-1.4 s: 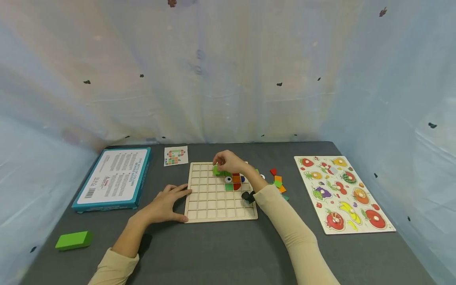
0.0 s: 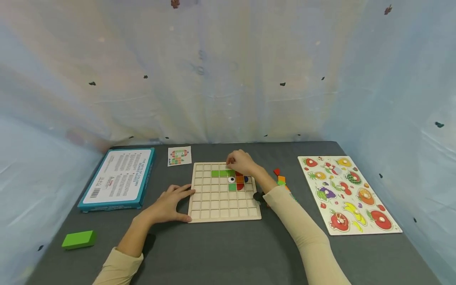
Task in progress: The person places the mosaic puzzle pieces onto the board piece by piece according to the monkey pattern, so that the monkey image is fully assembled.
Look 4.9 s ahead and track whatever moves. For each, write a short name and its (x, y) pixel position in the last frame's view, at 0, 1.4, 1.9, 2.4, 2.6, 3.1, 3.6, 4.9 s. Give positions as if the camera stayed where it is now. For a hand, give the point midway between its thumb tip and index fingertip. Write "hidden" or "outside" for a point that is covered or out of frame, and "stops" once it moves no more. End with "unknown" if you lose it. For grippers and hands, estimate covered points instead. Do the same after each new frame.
red quarter-circle tile: (277, 172) (250, 165) (209, 168) (206, 174) stops
orange square tile: (281, 179) (281, 179) (281, 179) (281, 179) (281, 179) (281, 179) hidden (245, 169)
right hand: (224, 167) (245, 161) (208, 166) (203, 171) (203, 172) (204, 173) (237, 170) (241, 168)

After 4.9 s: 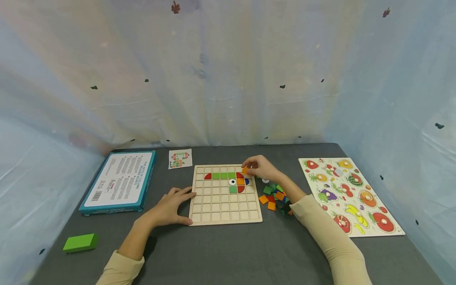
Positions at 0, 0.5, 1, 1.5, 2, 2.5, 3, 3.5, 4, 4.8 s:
orange square tile: (246, 171) (211, 181) (207, 183) stops
blue semicircle tile: (282, 202) (282, 202) (282, 202) (282, 202) (282, 202) (282, 202) (282, 202) (283, 200) (285, 191) (210, 180)
right hand: (242, 170) (207, 179) (203, 182) (203, 183) (221, 180) (275, 197) (277, 202) (279, 204) (277, 185) (207, 179)

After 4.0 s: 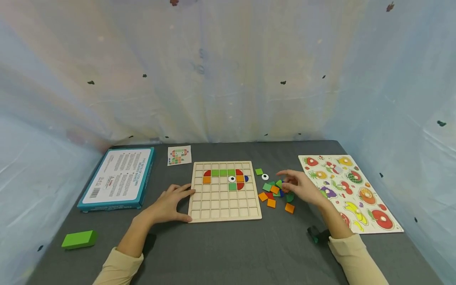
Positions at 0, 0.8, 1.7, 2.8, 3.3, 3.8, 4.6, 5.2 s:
blue semicircle tile: (284, 189) (209, 177) (200, 181) stops
round white eye tile: (265, 177) (265, 177) (265, 177) (265, 177) (265, 177) (265, 177) (265, 176) (256, 174)
right hand: (277, 182) (206, 177) (196, 180) (200, 186) (249, 182) (269, 189) (263, 178) (250, 175)

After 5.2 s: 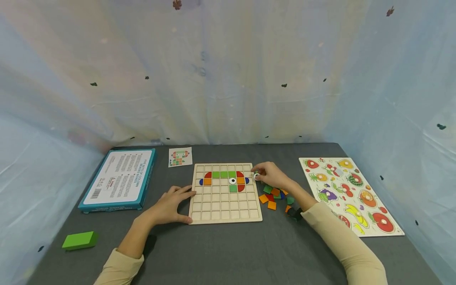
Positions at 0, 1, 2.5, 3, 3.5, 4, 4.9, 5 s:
round white eye tile: (256, 176) (217, 180) stops
red quarter-circle tile: (270, 197) hidden (270, 197) (271, 198) (273, 198) (250, 191) (271, 177) (274, 178)
right hand: (251, 176) (211, 180) (266, 199) (268, 200) (271, 202) (245, 192) (266, 178) (269, 178)

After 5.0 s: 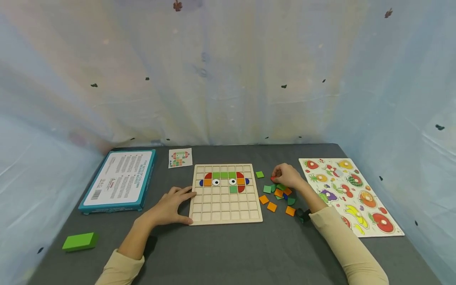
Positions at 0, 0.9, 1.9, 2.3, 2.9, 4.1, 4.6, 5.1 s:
red quarter-circle tile: (274, 179) hidden (274, 180) (274, 180) hidden (248, 176) (207, 189) (207, 190)
light green square tile: (259, 174) (250, 170) (216, 189) stops
right hand: (269, 179) (245, 171) (210, 190) (211, 191) (253, 178) (244, 177) (205, 187) (203, 187)

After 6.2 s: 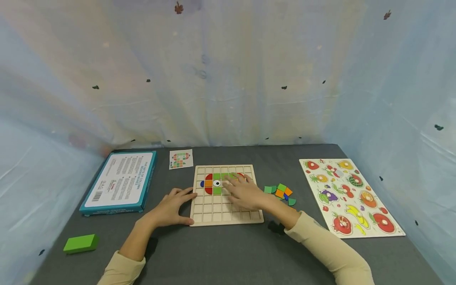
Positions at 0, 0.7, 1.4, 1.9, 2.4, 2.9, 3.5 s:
orange square tile: (279, 193) (280, 193) (260, 189) (221, 197) (217, 199) stops
right hand: (223, 192) (275, 194) (256, 188) (216, 196) (212, 198) (213, 200) (272, 188)

